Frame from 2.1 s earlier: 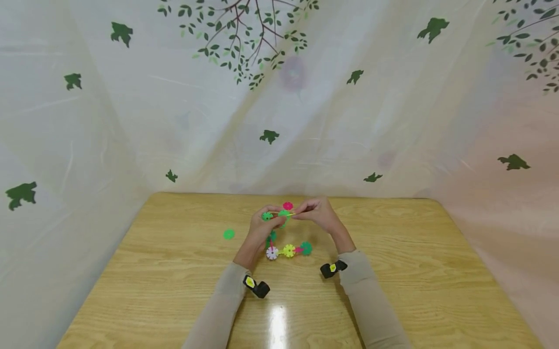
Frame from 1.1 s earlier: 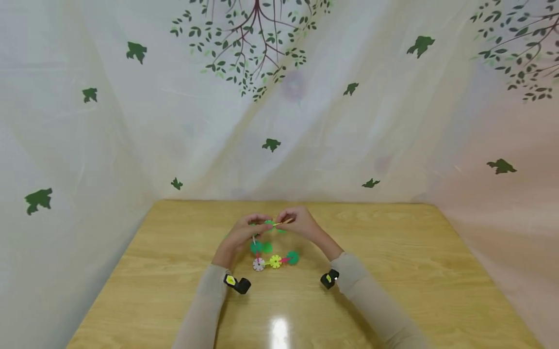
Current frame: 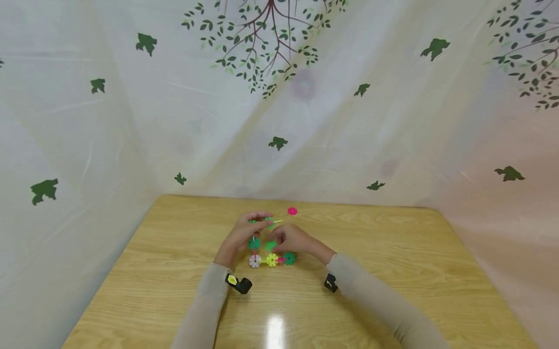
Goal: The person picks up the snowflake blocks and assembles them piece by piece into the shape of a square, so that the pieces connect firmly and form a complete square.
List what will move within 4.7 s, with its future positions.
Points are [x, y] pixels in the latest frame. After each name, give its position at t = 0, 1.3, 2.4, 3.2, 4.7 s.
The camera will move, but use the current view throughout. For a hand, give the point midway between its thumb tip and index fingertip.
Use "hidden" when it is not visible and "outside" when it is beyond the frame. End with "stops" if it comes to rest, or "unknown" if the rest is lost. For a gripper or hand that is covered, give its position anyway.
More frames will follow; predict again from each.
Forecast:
green snowflake block: [271, 246] [288, 222] stops
right hand: [271, 246] [289, 219] stops

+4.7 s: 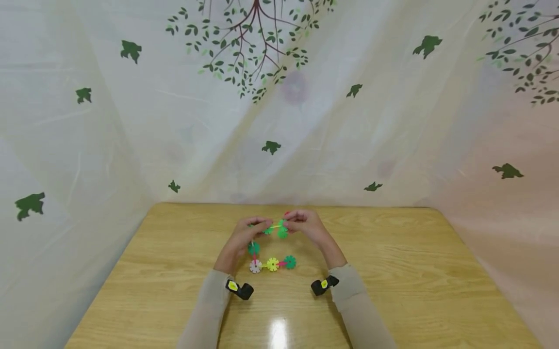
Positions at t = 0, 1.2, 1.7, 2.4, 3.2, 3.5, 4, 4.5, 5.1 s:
green snowflake block: [284, 225] [282, 224] [282, 225] [282, 224] [276, 226] [274, 226] [273, 225] [273, 225] [272, 218]
green snowflake block: [283, 234] [283, 234] [283, 234] [283, 234] [283, 234] [283, 234] [283, 234] [283, 235] [285, 222]
right hand: [285, 221] [284, 221] [284, 222] [284, 219] [277, 221] [273, 220] [281, 224] [284, 235] [288, 221]

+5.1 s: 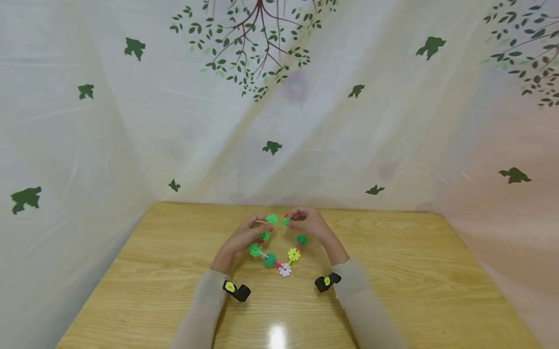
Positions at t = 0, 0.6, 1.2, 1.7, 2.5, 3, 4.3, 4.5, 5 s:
multicolored snowflake block assembly: [276, 248] [281, 249] [285, 250] [288, 250] [291, 251] [287, 253] stops
green snowflake block: [273, 219] [275, 221] [274, 224] [274, 226] [273, 230] [271, 232] stops
green snowflake block: [286, 223] [284, 223] [283, 225] [283, 227] [282, 230] [278, 233] hidden hidden [278, 232]
pink snowflake block: [287, 215] [287, 215] [287, 215] [287, 215] [287, 215] [287, 215] [295, 220] [302, 221] [318, 227]
right hand: [288, 222] [286, 224] [284, 227] [284, 227] [296, 211] [296, 211] [297, 223] [303, 223] [318, 224]

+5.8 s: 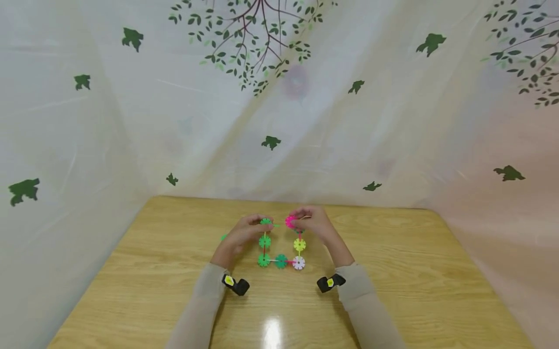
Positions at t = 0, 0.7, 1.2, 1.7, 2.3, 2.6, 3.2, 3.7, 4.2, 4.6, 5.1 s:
multicolored snowflake block assembly: [282, 244] [283, 243] [284, 243] [282, 243] [283, 246] [283, 246] [286, 243] [286, 246] [283, 250] [279, 259] [277, 267]
green snowflake block: [266, 223] [266, 222] [267, 222] [265, 222] [267, 223] [267, 223] [268, 221] [269, 223] [266, 227] [263, 235] [259, 244]
green snowflake block: [276, 224] [275, 224] [276, 224] [275, 223] [276, 225] [276, 225] [276, 222] [278, 225] [274, 229] [272, 238] [268, 246]
pink snowflake block: [291, 222] [284, 225] [284, 224] [283, 224] [285, 225] [285, 226] [285, 222] [286, 225] [282, 230] [280, 239] [277, 248]
left hand: [273, 224] [273, 223] [273, 222] [272, 223] [273, 225] [273, 223] [273, 221] [275, 224] [272, 229] [270, 236] [266, 245]
right hand: [291, 219] [284, 223] [285, 220] [283, 221] [285, 222] [285, 222] [286, 218] [287, 221] [282, 226] [278, 236] [276, 226]

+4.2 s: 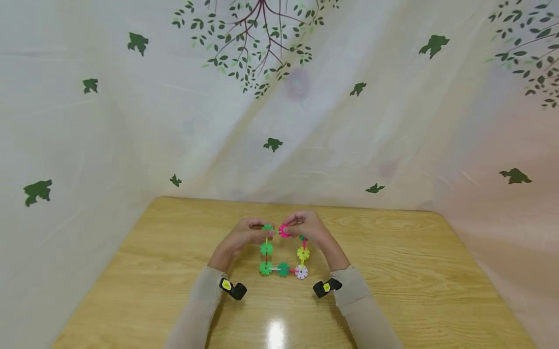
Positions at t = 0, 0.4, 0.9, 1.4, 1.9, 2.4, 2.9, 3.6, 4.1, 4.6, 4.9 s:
multicolored snowflake block assembly: [285, 252] [281, 261] [278, 269] [280, 274] [280, 277] [281, 277] [281, 277] [280, 273] [279, 260] [279, 244] [279, 239]
green snowflake block: [267, 229] [264, 237] [261, 246] [263, 252] [262, 255] [262, 256] [262, 256] [262, 250] [261, 238] [260, 225] [260, 221]
green snowflake block: [276, 231] [273, 240] [270, 248] [272, 254] [272, 257] [272, 258] [272, 257] hidden hidden hidden hidden
pink snowflake block: [284, 232] [282, 241] [278, 249] [280, 254] [280, 258] [280, 258] [281, 259] [280, 254] [278, 240] [277, 225] [277, 220]
green snowflake block: [227, 239] [227, 239] [227, 239] [227, 239] [227, 239] [227, 240] [238, 234] [274, 229] [289, 227] [290, 217] [289, 216]
left hand: [274, 231] [272, 238] [268, 247] [270, 252] [270, 256] [270, 256] [270, 256] [275, 250] [274, 238] [272, 225] [273, 220]
right hand: [284, 228] [280, 238] [278, 228] [248, 221] [232, 233] [229, 240] [240, 235] [276, 228] [290, 225] [291, 216] [292, 215]

